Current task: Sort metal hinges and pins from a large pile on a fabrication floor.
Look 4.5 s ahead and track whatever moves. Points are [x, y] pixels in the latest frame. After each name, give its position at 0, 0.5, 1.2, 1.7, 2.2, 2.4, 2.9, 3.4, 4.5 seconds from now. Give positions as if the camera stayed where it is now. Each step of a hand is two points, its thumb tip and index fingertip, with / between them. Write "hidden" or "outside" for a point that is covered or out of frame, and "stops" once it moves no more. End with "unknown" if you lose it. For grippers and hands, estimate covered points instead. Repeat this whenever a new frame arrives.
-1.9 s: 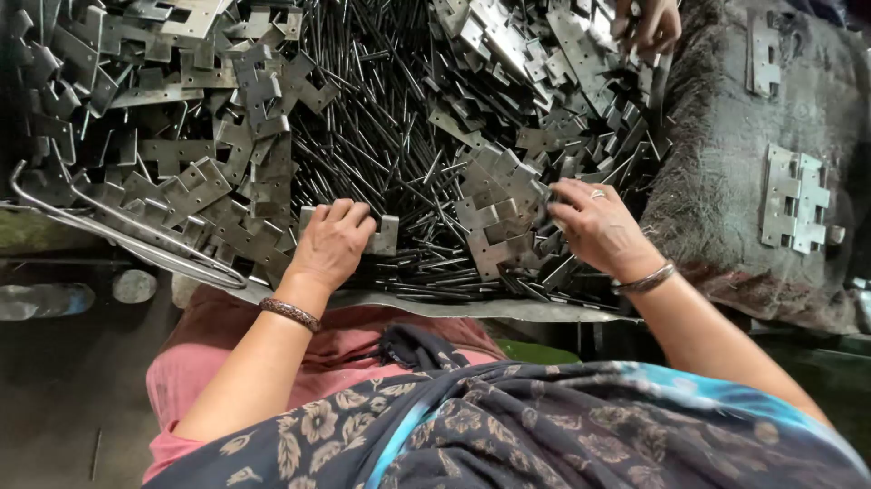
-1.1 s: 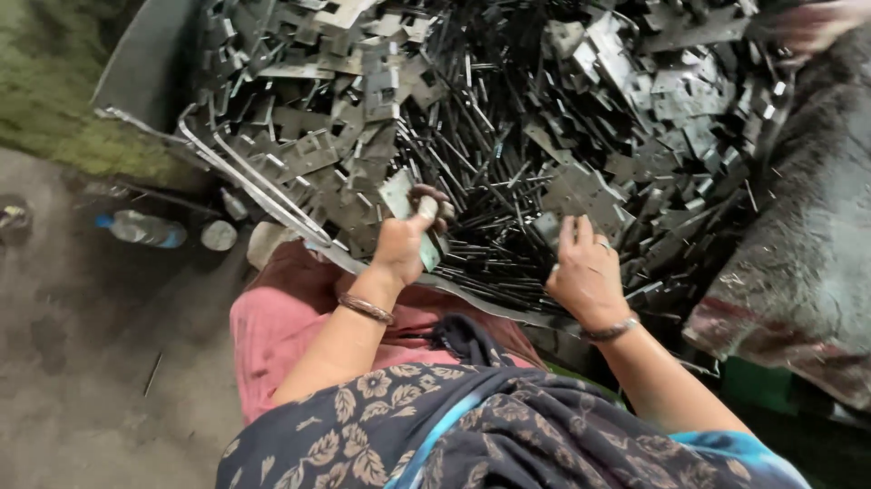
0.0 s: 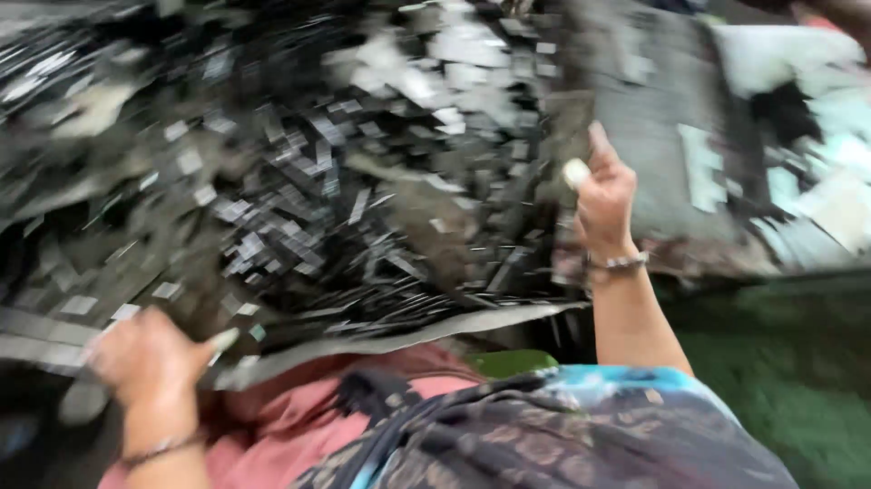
notched steel hinge leaf: [574, 136] [630, 178] [630, 178] [630, 178] hidden hidden hidden hidden hidden
notched steel hinge leaf: [574, 136] [630, 178] [630, 178] [630, 178] hidden hidden hidden hidden hidden
notched steel hinge leaf: hidden [262, 295] [330, 275] [215, 289] [319, 292] [423, 206] [636, 163] [634, 146] [640, 192]
notched steel hinge leaf: hidden hidden [438, 245] [476, 223] [333, 288] [423, 206] [636, 163] [634, 146] [640, 192]
notched steel hinge leaf: hidden hidden hidden hidden hidden hidden [208, 238] [177, 271] [276, 278]
left hand: [234, 339]/[155, 334] [291, 297]/[265, 277] [338, 269]/[337, 266] [221, 257]/[222, 250] [333, 268]/[343, 258] [273, 277]/[242, 262] [194, 262]/[197, 259] [114, 267]/[136, 247] [273, 296]/[256, 260]
right hand: [572, 168]/[590, 124] [491, 191]/[499, 173] [437, 242]/[444, 222] [487, 183]/[453, 188] [358, 310]/[323, 283] [447, 219]/[426, 191] [646, 177]/[652, 138] [633, 154]/[635, 143] [446, 247]/[437, 226]

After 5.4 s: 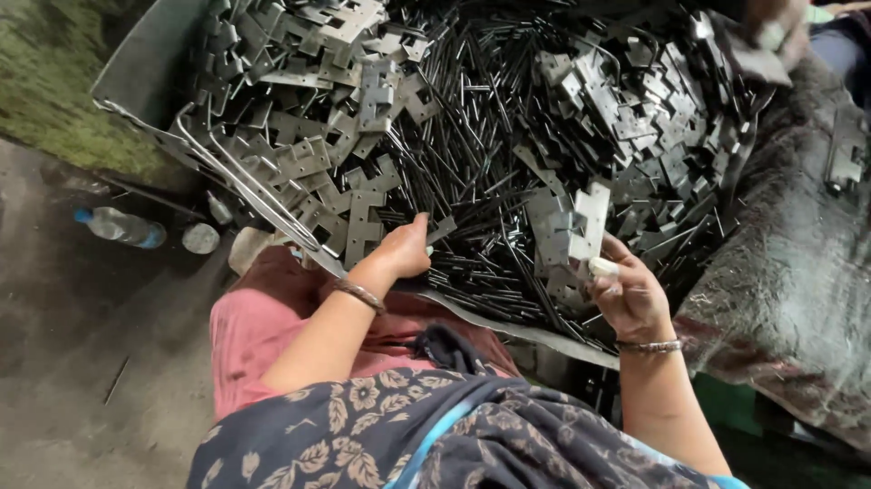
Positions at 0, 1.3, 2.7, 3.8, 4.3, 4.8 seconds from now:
notched steel hinge leaf: [435, 231] [556, 239] [817, 294] stops
notched steel hinge leaf: [589, 228] [556, 239] [817, 294] stops
notched steel hinge leaf: hidden hidden [477, 240] [538, 234] outside [868, 313]
notched steel hinge leaf: hidden hidden [557, 242] [538, 234] outside [868, 313]
notched steel hinge leaf: hidden hidden hidden hidden [368, 178] [413, 199]
left hand: [421, 253]/[420, 221] [453, 264]/[447, 234] [477, 242]/[486, 232] [395, 261]/[408, 228] [361, 188]/[349, 180] [421, 215]/[421, 203]
right hand: [603, 275]/[589, 230] [594, 260]/[588, 222] [591, 233]/[586, 192] [580, 270]/[564, 237] outside [611, 249]/[642, 221]

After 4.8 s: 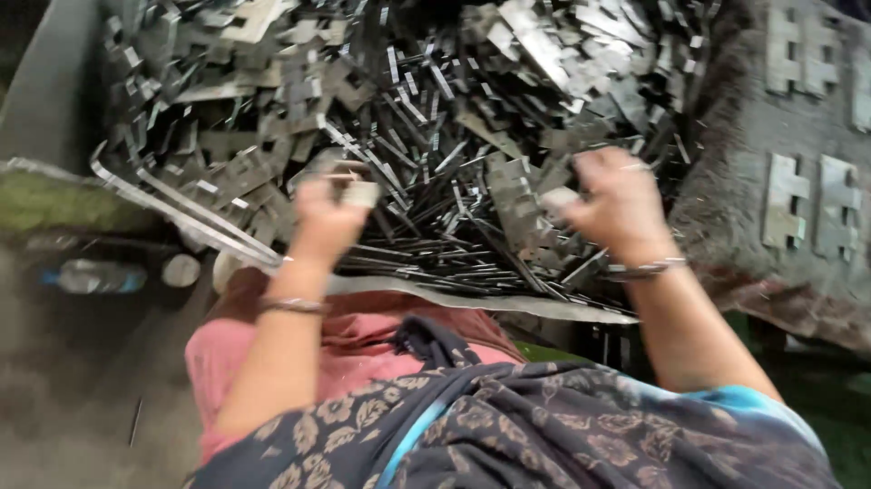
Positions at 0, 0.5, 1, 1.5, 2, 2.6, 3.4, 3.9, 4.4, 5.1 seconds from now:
notched steel hinge leaf: [338, 185] [429, 209] [367, 207] [408, 206] [567, 201] outside outside hidden hidden hidden
notched steel hinge leaf: hidden [505, 184] [556, 169] [417, 206] [567, 201] outside outside hidden hidden hidden
notched steel hinge leaf: hidden hidden hidden hidden hidden hidden hidden [277, 174] [354, 208] [285, 200]
notched steel hinge leaf: hidden hidden hidden hidden hidden hidden [510, 196] [506, 189] [541, 209] [582, 206]
left hand: [358, 197]/[355, 184] [447, 208]/[454, 200] [371, 180]/[381, 168] [433, 207]/[434, 188] [357, 200]/[336, 179] [367, 217]/[354, 164] [376, 197]/[397, 179] [328, 192]/[310, 121] [354, 215]/[359, 209] [258, 182]/[260, 161]
right hand: [558, 196]/[585, 160] [519, 216]/[509, 169] [571, 169]/[565, 141] [455, 240]/[435, 212] [582, 227]/[572, 194] outside [530, 212]/[530, 174] [516, 215]/[521, 170] [550, 219]/[555, 182] [598, 191]/[588, 170]

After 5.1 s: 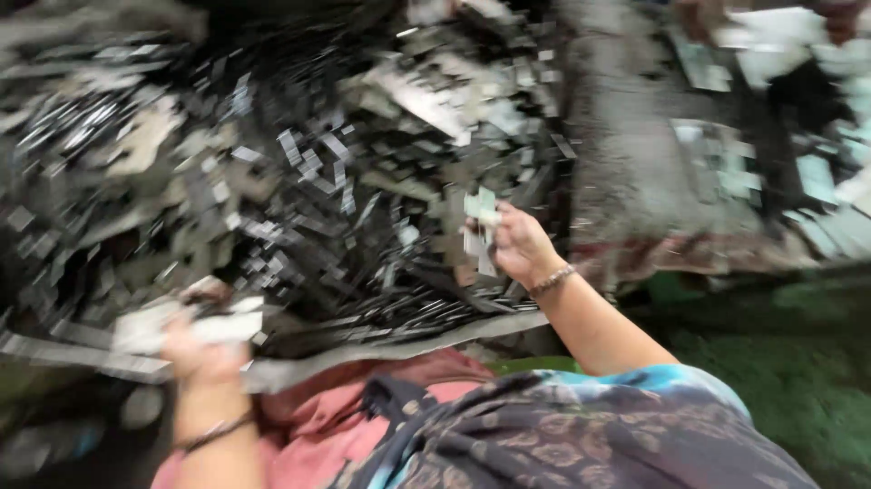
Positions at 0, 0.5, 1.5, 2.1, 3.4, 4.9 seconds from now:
notched steel hinge leaf: [188, 326] [339, 309] [759, 147] [759, 147] hidden hidden
notched steel hinge leaf: [480, 231] [345, 311] [759, 147] [759, 147] hidden hidden
left hand: [181, 308]/[178, 287] [343, 281]/[356, 277] [323, 302]/[323, 282] [257, 303]/[264, 295] [355, 317]/[348, 289] [254, 375]/[313, 325]
right hand: [489, 213]/[478, 197] [372, 323]/[342, 288] [691, 152]/[697, 130] [747, 196]/[738, 167] [395, 297]/[389, 284] [349, 321]/[311, 308]

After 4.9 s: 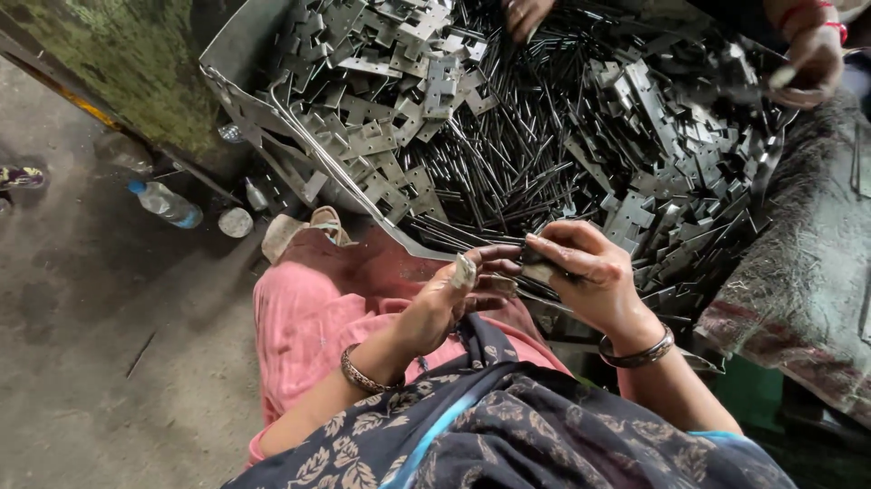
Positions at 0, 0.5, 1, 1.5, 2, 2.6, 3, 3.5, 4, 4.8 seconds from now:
notched steel hinge leaf: hidden hidden hidden hidden hidden hidden hidden [422, 174] [423, 142] [458, 218]
notched steel hinge leaf: hidden hidden hidden hidden hidden hidden hidden hidden [605, 263] [627, 297]
left hand: [465, 258]/[511, 253] [454, 251]/[515, 251] [451, 247]/[500, 235] [439, 244]/[501, 272] [473, 253]/[488, 242] [386, 217]/[390, 218] [366, 218]/[374, 221] [426, 188]/[416, 179] [431, 139]/[425, 131] [468, 216]/[470, 212]
right hand: [537, 268]/[528, 238] [548, 270]/[519, 249] [524, 263]/[519, 227] [517, 295]/[508, 276] [502, 250]/[477, 233] [626, 272]/[615, 239] [622, 261]/[632, 230] [597, 249]/[640, 228] [606, 256]/[607, 228] [631, 308]/[637, 284]

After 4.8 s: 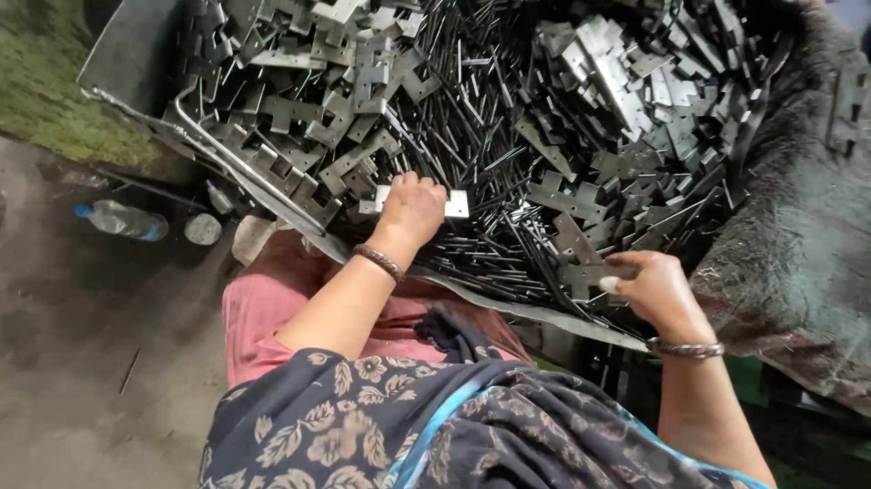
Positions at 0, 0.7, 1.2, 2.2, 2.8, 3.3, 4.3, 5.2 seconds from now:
notched steel hinge leaf: [419, 204] [440, 168] [393, 174] hidden [837, 237] [837, 237] hidden hidden
notched steel hinge leaf: [593, 280] [579, 271] [601, 236] hidden [837, 237] [837, 237] hidden hidden
notched steel hinge leaf: hidden hidden hidden hidden [421, 199] [448, 228] [417, 237] [672, 196]
notched steel hinge leaf: [577, 242] [577, 242] [577, 242] [577, 242] [577, 243] [526, 224] [564, 203] [684, 194]
left hand: [430, 200]/[431, 196] [454, 193]/[464, 169] [369, 149]/[386, 143] [336, 181]/[333, 148] [425, 208]/[420, 187] [452, 219]/[438, 216] [420, 282]/[446, 181] [443, 267]/[443, 205]
right hand: [605, 282]/[611, 256] [597, 284]/[591, 262] [591, 257]/[586, 229] [850, 252]/[845, 243] [576, 263]/[586, 234] [526, 239]/[520, 216] [559, 219]/[555, 194] [676, 220]/[671, 199]

